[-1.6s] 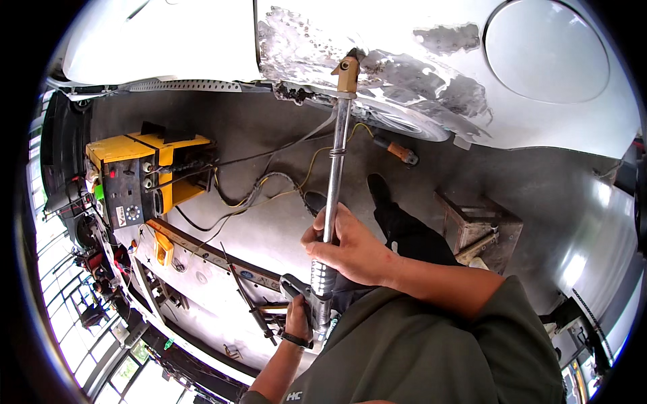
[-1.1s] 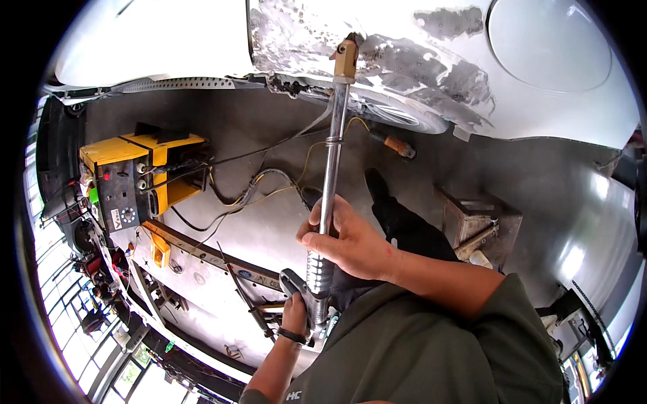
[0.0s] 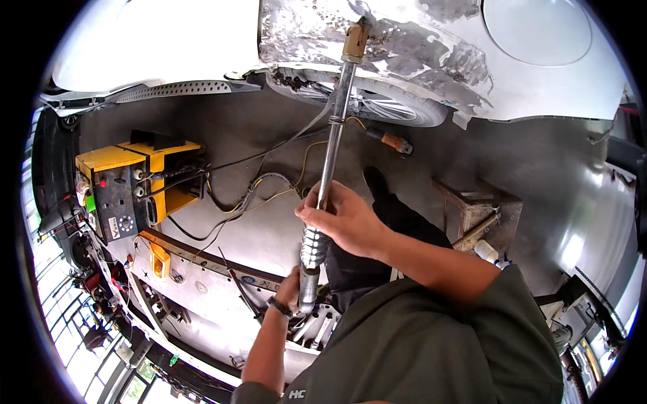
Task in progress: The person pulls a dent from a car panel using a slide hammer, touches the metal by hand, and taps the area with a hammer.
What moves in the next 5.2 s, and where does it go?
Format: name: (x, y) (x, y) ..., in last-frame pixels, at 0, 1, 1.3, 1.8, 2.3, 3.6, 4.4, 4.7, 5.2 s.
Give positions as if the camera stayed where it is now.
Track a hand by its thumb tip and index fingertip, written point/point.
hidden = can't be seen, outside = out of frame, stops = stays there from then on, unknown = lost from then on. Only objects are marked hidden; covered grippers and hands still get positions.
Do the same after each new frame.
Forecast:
steel slide hammer dent puller with brass tip: (328, 172) (339, 174) (340, 167) (337, 172) (338, 168) (336, 159) (336, 167) (334, 163) (319, 159)
left hand: (297, 267)/(308, 270) (306, 281)/(318, 281) (306, 279)/(320, 277) (288, 276)/(299, 270) (311, 261)/(327, 264) (296, 271)/(310, 264) (297, 271)/(309, 266) (298, 273)/(310, 267) (291, 270)/(306, 266)
right hand: (304, 212)/(308, 206) (315, 219)/(321, 215) (313, 152)/(317, 162) (310, 202)/(308, 195) (312, 211)/(318, 207) (310, 139)/(313, 151) (301, 204)/(304, 202) (300, 201)/(303, 200) (284, 199)/(286, 197)

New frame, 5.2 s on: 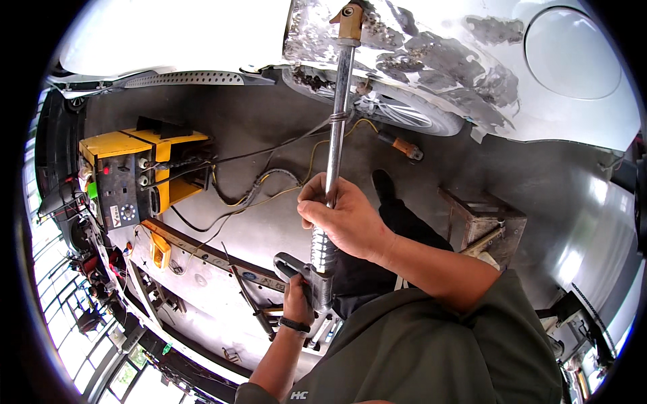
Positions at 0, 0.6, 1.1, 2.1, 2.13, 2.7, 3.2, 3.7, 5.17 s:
steel slide hammer dent puller with brass tip: (334, 165) (316, 161) (298, 158) (280, 162) (280, 162) (272, 167) (258, 183) (263, 190) (448, 192)
left hand: (297, 273)/(312, 270) (268, 279)/(287, 273) (231, 257)/(247, 254) (242, 266)/(263, 267) (242, 266)/(263, 268) (230, 271)/(250, 274) (215, 303)/(236, 301) (209, 314)/(229, 315) unknown
right hand: (300, 208)/(302, 205) (280, 156)/(277, 158) (249, 184)/(253, 175) (239, 189)/(252, 182) (239, 189)/(252, 182) (223, 195)/(232, 191) (228, 100)/(222, 104) (199, 219)/(198, 216) (421, 182)/(413, 184)

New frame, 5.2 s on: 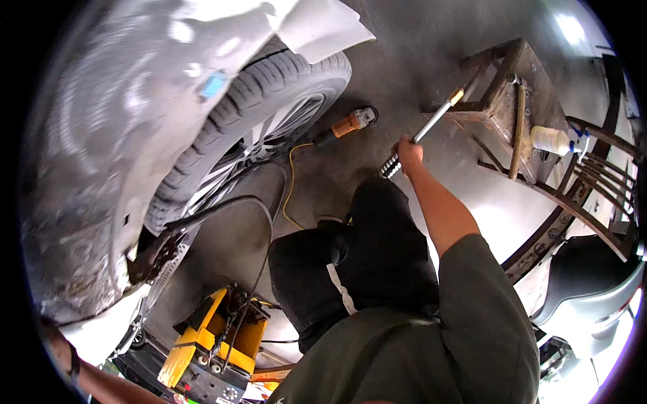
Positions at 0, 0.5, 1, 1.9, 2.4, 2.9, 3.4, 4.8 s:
steel slide hammer dent puller with brass tip: (412, 143) (385, 129) (360, 197) hidden hidden hidden hidden hidden
wooden-handled body hammer: (520, 123) (520, 123) (519, 110) hidden hidden hidden hidden hidden
right hand: (392, 137)/(388, 146) (373, 135)/(376, 135) (505, 126)/(524, 120) unknown

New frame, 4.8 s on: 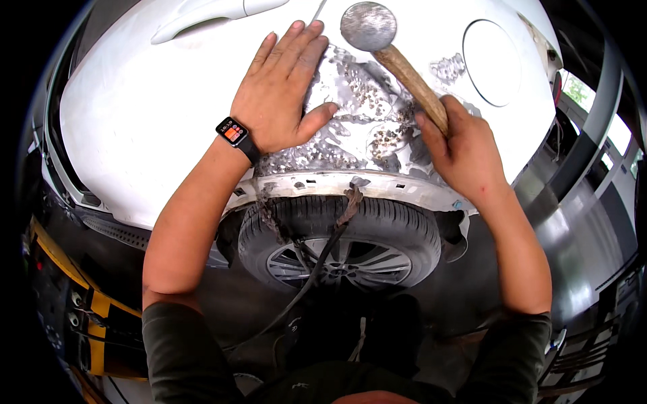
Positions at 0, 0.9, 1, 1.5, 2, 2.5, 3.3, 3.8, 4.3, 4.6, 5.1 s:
wooden-handled body hammer: (404, 73) (533, 200) (530, 207) (514, 217) (456, 127) (484, 108) (447, 111) (464, 109) (462, 92) (462, 93) (458, 102)
left hand: (327, 97)/(320, 38) (425, 70)/(410, 11) (430, 104)/(425, 42) (409, 112)/(419, 48) (374, 157)/(390, 94) (378, 167)/(398, 100) stops
right hand: (422, 119)/(442, 121) (509, 231)/(504, 235) (503, 236)/(499, 240) (494, 243)/(489, 243) (460, 180)/(466, 174) (457, 154)/(469, 155) (446, 151)/(461, 151) (443, 148)/(459, 148) (452, 137)/(468, 139) (453, 142)/(469, 146) (444, 144)/(462, 149)

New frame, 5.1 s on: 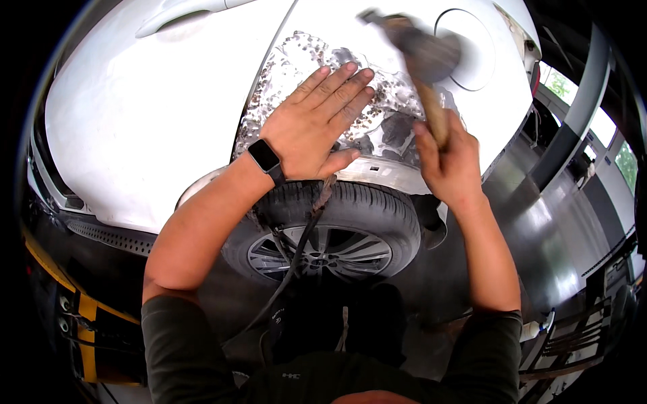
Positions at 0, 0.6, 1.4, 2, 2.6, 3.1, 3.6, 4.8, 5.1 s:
wooden-handled body hammer: (427, 89) (434, 93) (476, 130) (462, 134) (504, 144) (511, 158) (504, 167) (495, 179) (491, 191)
left hand: (352, 151)/(367, 92) (353, 151)/(368, 93) (335, 94)/(364, 45) (325, 99)/(357, 48) (409, 67)/(430, 20) (383, 32)/outside (321, 91)/(370, 47) (316, 137)/(336, 72) (308, 156)/(330, 89)
right hand: (413, 129)/(432, 134) (418, 120)/(433, 125) (454, 172)/(457, 177) (444, 172)/(450, 181) (468, 173)/(461, 182) (474, 181)/(467, 188) (473, 190)/(465, 198) (458, 205)/(451, 214) (459, 218)/(452, 222)

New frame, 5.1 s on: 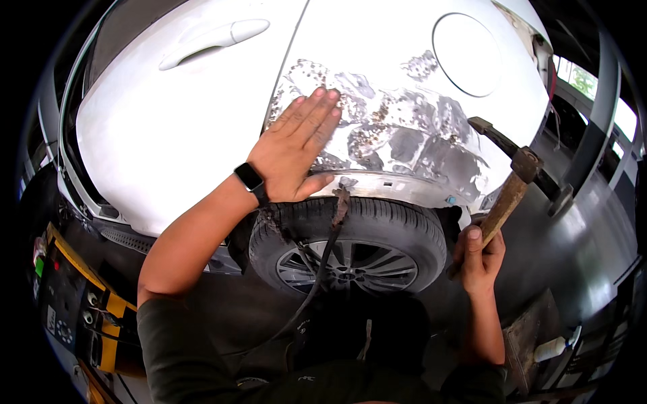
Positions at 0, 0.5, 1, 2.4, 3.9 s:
wooden-handled body hammer: (508, 198) (506, 202) (504, 202) (480, 174) (463, 161)
left hand: (325, 171)/(338, 107) (349, 150)/(368, 90) (368, 140)/(414, 97) (372, 134)/(421, 94) (380, 134)/(425, 94)
right hand: (475, 229)/(470, 233) (473, 232)/(467, 238) (472, 231)/(466, 238) (461, 201)/(468, 200) (454, 189)/(463, 190)

